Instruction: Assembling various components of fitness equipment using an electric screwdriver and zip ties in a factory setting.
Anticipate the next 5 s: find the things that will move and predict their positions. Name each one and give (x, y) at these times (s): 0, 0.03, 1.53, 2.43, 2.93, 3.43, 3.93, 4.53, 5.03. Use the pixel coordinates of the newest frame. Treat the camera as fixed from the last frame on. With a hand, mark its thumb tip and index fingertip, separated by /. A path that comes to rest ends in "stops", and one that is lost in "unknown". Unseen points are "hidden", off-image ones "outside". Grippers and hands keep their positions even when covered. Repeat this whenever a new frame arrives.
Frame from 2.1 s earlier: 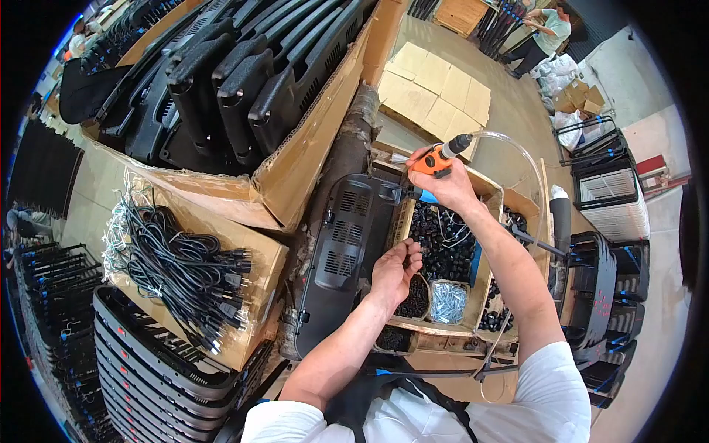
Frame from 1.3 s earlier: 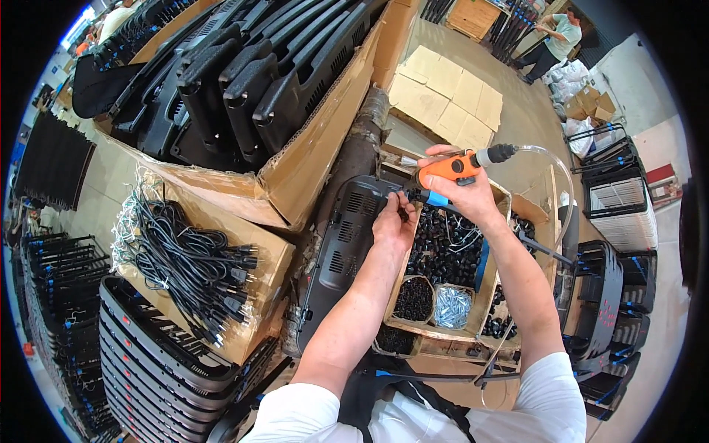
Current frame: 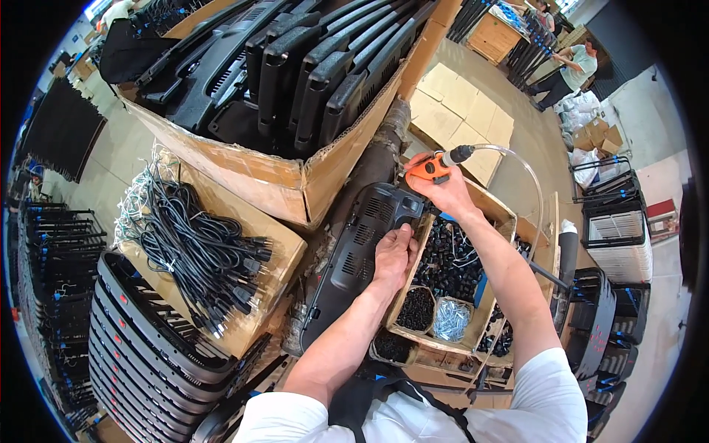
orange powered screwdriver: (434, 166) (434, 166) (426, 193) (390, 179) (389, 179) (454, 232) outside (452, 409) (439, 352)
black treadmill frame with plastic console: (357, 253) (357, 253) (357, 253) (357, 253) (357, 253) (357, 253) (357, 253) (338, 264) (330, 260)
handful of small black screws: hidden hidden (381, 223) (400, 244) (415, 294) (393, 303) (412, 337) hidden hidden
left hand: (408, 226)/(413, 234) (407, 226)/(412, 233) (366, 203)/(377, 204) (392, 228)/(403, 222) (415, 280)/(424, 273) (393, 287)/(401, 279) (420, 328)/(429, 325) (417, 378)/(397, 370) (415, 361)/(388, 364)
right hand: (410, 180)/(412, 165) (411, 180)/(412, 166) (402, 209)/(402, 175) (370, 194)/(371, 173) (366, 197)/(367, 177) (422, 233)/(435, 202) (488, 434)/(506, 418) (454, 401)/(455, 396) (451, 346)/(441, 343)

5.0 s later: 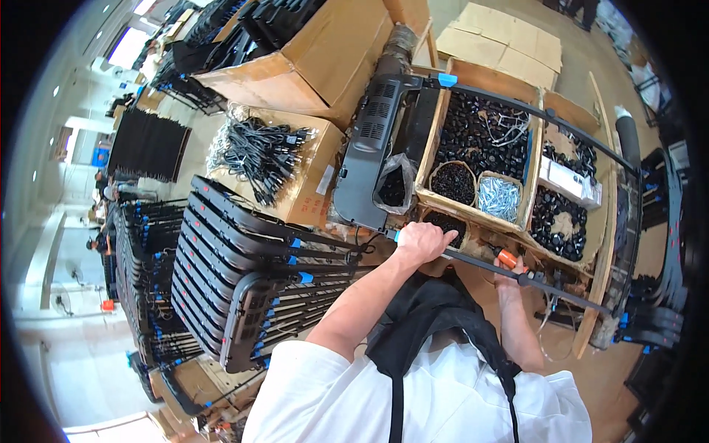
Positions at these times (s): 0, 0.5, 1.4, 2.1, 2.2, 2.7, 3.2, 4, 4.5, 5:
black treadmill frame with plastic console: (368, 150) (371, 150) (379, 147) (354, 156) (349, 159) (220, 242) (177, 428) outside (239, 343) (305, 334)
left hand: (455, 235)/(430, 243) (459, 232)/(438, 240) (456, 229)/(438, 234) (402, 238)/(417, 243) (397, 245)/(413, 249) (305, 320)/(321, 315) (206, 425)/(205, 406) outside/(210, 435) (260, 403)/(255, 397) (293, 374)/(290, 374)
right hand: (522, 256)/(512, 254) (487, 289)/(481, 294) (480, 89)/(497, 103) (470, 67)/(492, 75) (465, 65)/(488, 73) outside (97, 389)/(109, 333) (170, 390)/(177, 371) (317, 311)/(315, 300) (365, 282)/(368, 274)

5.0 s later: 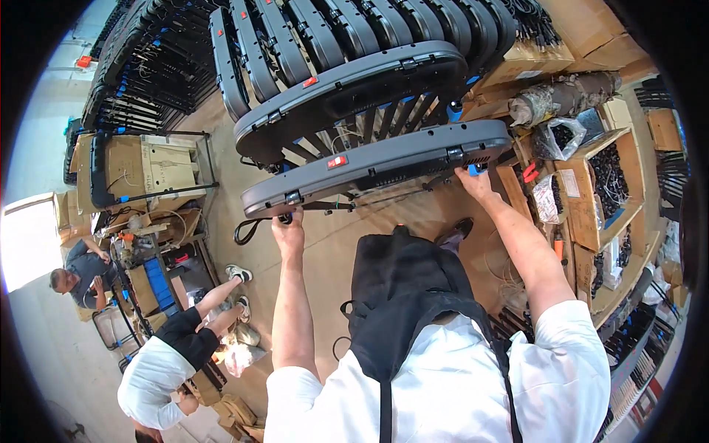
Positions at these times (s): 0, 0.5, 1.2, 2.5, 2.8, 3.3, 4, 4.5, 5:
black treadmill frame with plastic console: (374, 166) (358, 125) (367, 117) (400, 67) hidden hidden hidden hidden hidden
bare black U-shaped metal frame: hidden hidden hidden (578, 417) (578, 417) (576, 422) outside (515, 412) (571, 374)
left hand: (300, 205)/(293, 202) (297, 185)/(292, 182) (293, 181)/(290, 179) (484, 196)/(478, 193) (513, 214)/(508, 206) (555, 265)/(549, 259) (546, 398)/(543, 393) (514, 429)/(515, 420) (566, 378)/(566, 371)
right hand: (456, 170)/(460, 166) (451, 142)/(465, 118) (455, 132)/(462, 116) (545, 226)/(536, 229) (563, 315)/(558, 309) (576, 396)/(567, 398) (527, 417)/(523, 408) (461, 336)/(457, 330) (475, 363)/(478, 356)

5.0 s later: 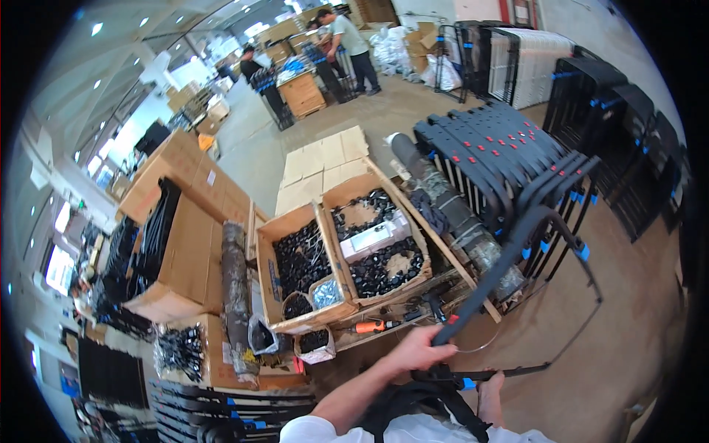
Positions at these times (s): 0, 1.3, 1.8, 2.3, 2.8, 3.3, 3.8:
bare black U-shaped metal frame: (496, 271) (220, 295) (227, 309) (220, 314) (228, 309) stops
black pneumatic drill: (436, 308) (436, 308) (436, 308) (426, 296) (481, 291) (507, 239) (504, 241)
left hand: (455, 348)/(451, 344) (237, 341)/(233, 341) (233, 343)/(228, 345) (224, 343)/(220, 343) (365, 241)/(369, 236) (506, 224)/(509, 218) (502, 231)/(506, 223)
right hand: (507, 371)/(499, 371) (434, 287)/(435, 286) (438, 315)/(445, 308) (433, 306)/(437, 304) (478, 300)/(482, 306) (500, 250)/(506, 268) (499, 253)/(506, 271)

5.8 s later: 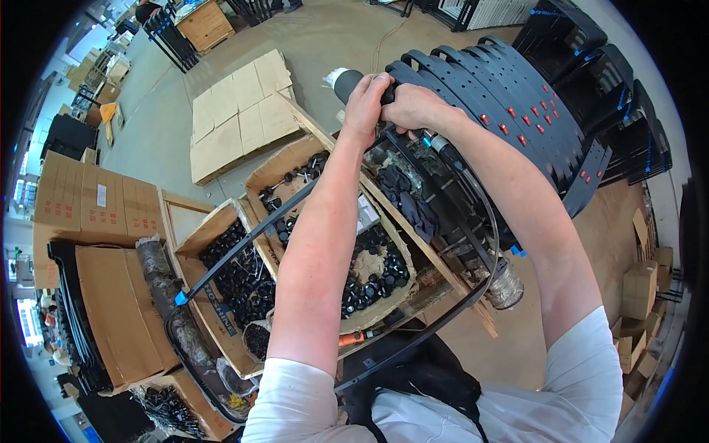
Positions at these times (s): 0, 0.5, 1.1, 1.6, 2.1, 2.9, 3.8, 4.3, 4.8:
black pneumatic drill: (393, 102) (394, 104) (388, 106) (409, 95) (242, 215) (239, 220) (238, 218) (255, 261) (367, 405)
left hand: (384, 75)/(392, 81) (383, 79)/(391, 83) (380, 80)/(389, 86) (398, 71)/(407, 80) (215, 190)/(229, 188) (215, 201)/(228, 195) (213, 198)/(229, 192) (240, 240)/(251, 232) (368, 408)/(377, 395)
right hand: (391, 116)/(403, 127) (388, 121)/(403, 130) (388, 127)/(393, 131) (396, 119)/(405, 123) (240, 228)/(253, 230) (238, 236)/(254, 233) (240, 235)/(246, 234) (256, 284)/(272, 279) (364, 418)/(388, 416)

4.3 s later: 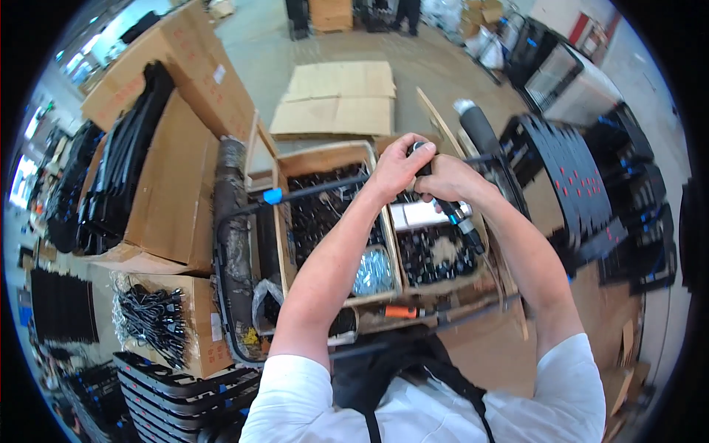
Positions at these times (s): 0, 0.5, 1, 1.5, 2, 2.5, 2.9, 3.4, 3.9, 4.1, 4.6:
black pneumatic drill: (427, 172) (466, 333) (459, 337) (454, 336) (462, 331) (408, 328) (308, 277) (288, 256) (287, 251) (289, 249) (289, 243)
left hand: (430, 149)/(431, 151) (479, 326)/(480, 320) (468, 329)/(468, 324) (461, 330)/(463, 324) (471, 327)/(472, 321) (405, 319)/(402, 314) (307, 261)/(316, 272) (282, 237)/(283, 248) (283, 235)/(281, 245) (285, 234)/(279, 244) (286, 229)/(277, 240)
right hand: (420, 188)/(427, 194) (457, 350)/(471, 357) (451, 351)/(466, 356) (449, 353)/(456, 351) (453, 352)/(455, 341) (404, 349)/(404, 312) (325, 305)/(316, 277) (296, 272)/(293, 245) (298, 269)/(294, 241) (298, 269)/(293, 236) (294, 267)/(297, 228)

